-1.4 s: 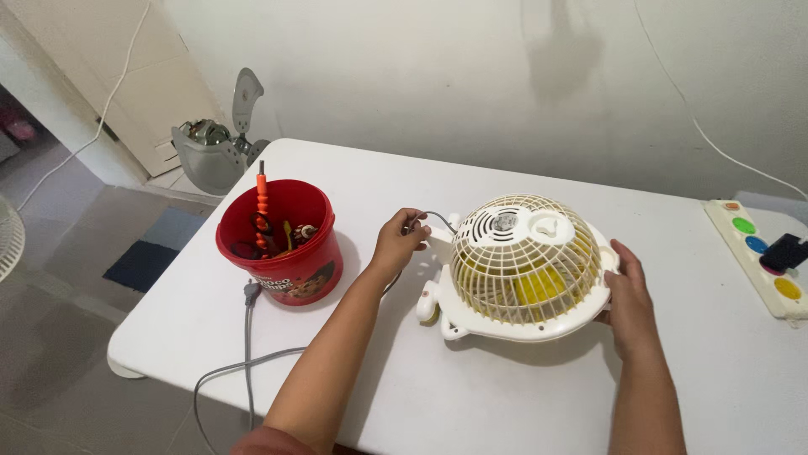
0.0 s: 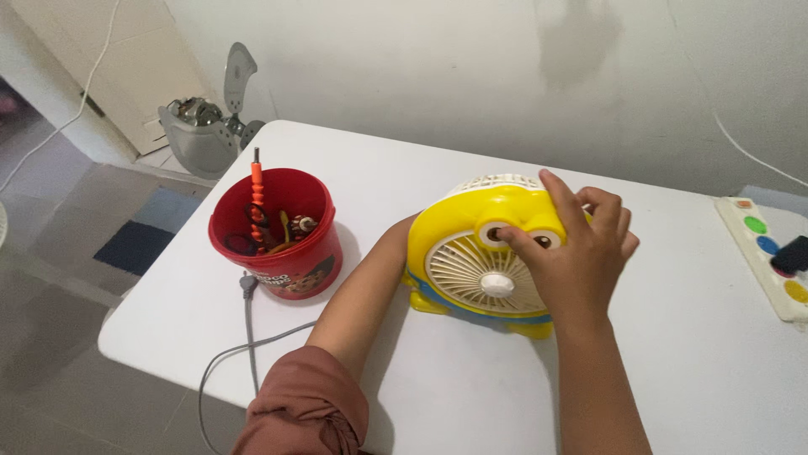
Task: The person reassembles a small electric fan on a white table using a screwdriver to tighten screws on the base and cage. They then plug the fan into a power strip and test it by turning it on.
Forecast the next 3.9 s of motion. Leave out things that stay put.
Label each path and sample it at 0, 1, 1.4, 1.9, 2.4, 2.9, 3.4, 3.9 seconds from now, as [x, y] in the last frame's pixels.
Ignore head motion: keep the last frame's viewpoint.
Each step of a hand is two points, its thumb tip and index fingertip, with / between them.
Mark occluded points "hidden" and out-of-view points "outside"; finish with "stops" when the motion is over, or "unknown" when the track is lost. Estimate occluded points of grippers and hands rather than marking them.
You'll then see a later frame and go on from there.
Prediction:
yellow cartoon desk fan: [495, 257] [510, 245] stops
grey power plug with cord: [247, 286] [227, 294] [243, 314] [312, 209] [707, 173] outside outside outside
left hand: [484, 216]/[494, 218] [249, 339]/[242, 334] [250, 355]/[215, 339] [314, 368]/[286, 367] [434, 328]/[421, 293] [472, 385]/[474, 365] [506, 389]/[509, 385] [492, 373]/[494, 370]
right hand: [495, 237]/[545, 184] [436, 315]/[436, 290] [319, 357]/[313, 334] [300, 244]/[295, 266] unknown

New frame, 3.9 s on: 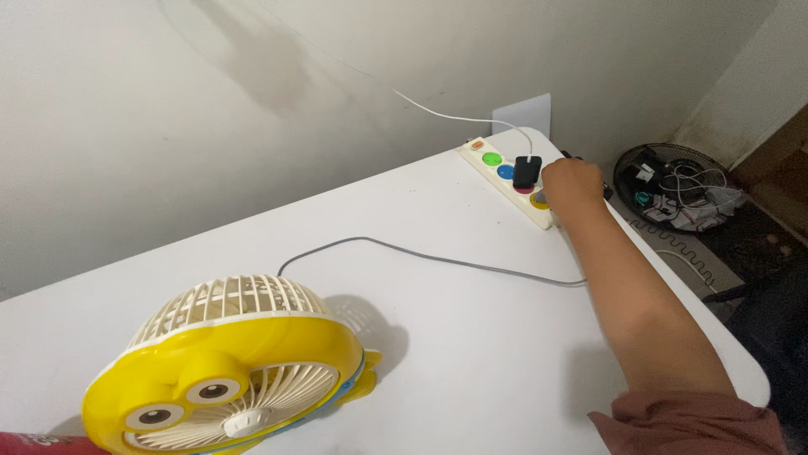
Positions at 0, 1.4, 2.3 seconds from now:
grey power plug with cord: [540, 197] [456, 243] [456, 243]
left hand: [358, 442]/[359, 436] [162, 426]/[32, 399] [166, 428]/[34, 400]
right hand: [561, 195]/[563, 187] [171, 294]/[182, 298] [198, 281]/[195, 287]

